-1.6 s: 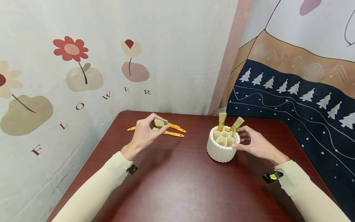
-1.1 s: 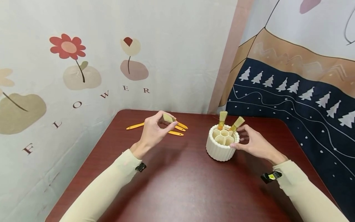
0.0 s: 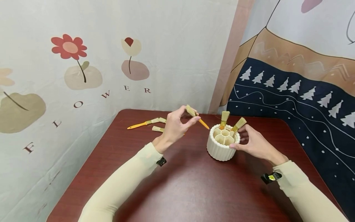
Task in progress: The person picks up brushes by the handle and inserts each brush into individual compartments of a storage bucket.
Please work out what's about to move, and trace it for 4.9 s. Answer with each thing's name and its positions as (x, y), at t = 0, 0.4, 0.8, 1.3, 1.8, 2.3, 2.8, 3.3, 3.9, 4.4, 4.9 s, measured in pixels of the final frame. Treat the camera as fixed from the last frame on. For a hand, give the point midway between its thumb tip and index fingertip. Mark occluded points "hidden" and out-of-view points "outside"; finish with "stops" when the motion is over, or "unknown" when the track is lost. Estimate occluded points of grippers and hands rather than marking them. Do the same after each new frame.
yellow-handled brush: (198, 118) (205, 120) (209, 122) (211, 124) (213, 126) (214, 127) (214, 127) (215, 125) stops
left hand: (193, 117) (200, 119) (205, 121) (208, 123) (210, 126) (211, 128) (210, 129) (200, 127) (177, 128) (163, 129) (159, 130)

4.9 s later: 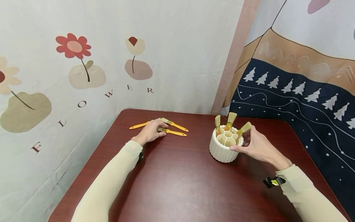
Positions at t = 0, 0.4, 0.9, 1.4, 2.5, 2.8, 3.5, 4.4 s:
yellow-handled brush: (170, 132) (170, 132) (169, 132) (171, 128) (178, 124) (183, 126) (194, 129) (211, 131)
left hand: (162, 130) (162, 131) (161, 132) (161, 130) (170, 125) (175, 127) (186, 130) (204, 130)

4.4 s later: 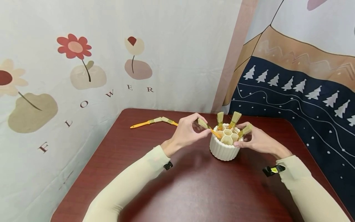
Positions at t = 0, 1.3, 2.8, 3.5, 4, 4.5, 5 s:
yellow-handled brush: (210, 129) (216, 125) stops
yellow-handled brush: (173, 123) (173, 123) (173, 123) (176, 122) (177, 122) (177, 118) (177, 115)
left hand: (203, 128) (207, 131) (171, 123) (168, 122) (169, 123) (169, 120) (170, 118)

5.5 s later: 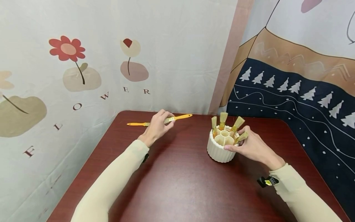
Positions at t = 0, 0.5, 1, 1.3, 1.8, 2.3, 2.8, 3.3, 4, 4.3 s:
yellow-handled brush: (176, 118) (178, 117) (178, 117) (178, 119) (183, 124) (186, 129) (195, 134) (203, 137) (211, 133) (212, 132)
left hand: (168, 119) (170, 119) (171, 120) (171, 121) (176, 125) (180, 130) (189, 135) (197, 137) (206, 134) (208, 133)

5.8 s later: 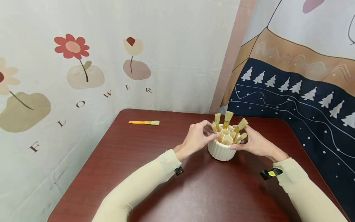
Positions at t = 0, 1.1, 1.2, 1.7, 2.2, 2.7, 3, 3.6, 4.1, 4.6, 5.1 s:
left hand: (212, 133) (201, 131) (198, 129) (182, 124) (166, 122) (151, 121) (145, 121) (144, 123) (144, 125) (144, 122) (146, 119)

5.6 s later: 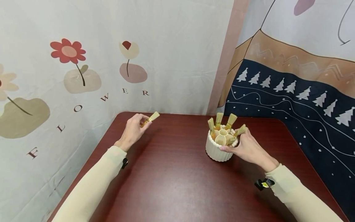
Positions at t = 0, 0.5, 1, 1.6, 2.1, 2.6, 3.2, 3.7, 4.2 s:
yellow-handled brush: (148, 121) (152, 120) (158, 122) (169, 128) (179, 130) (191, 128) (200, 126) (204, 127) (209, 128)
left hand: (144, 121) (148, 121) (155, 123) (167, 125) (175, 128) (187, 125) (195, 125) (200, 126) (204, 127)

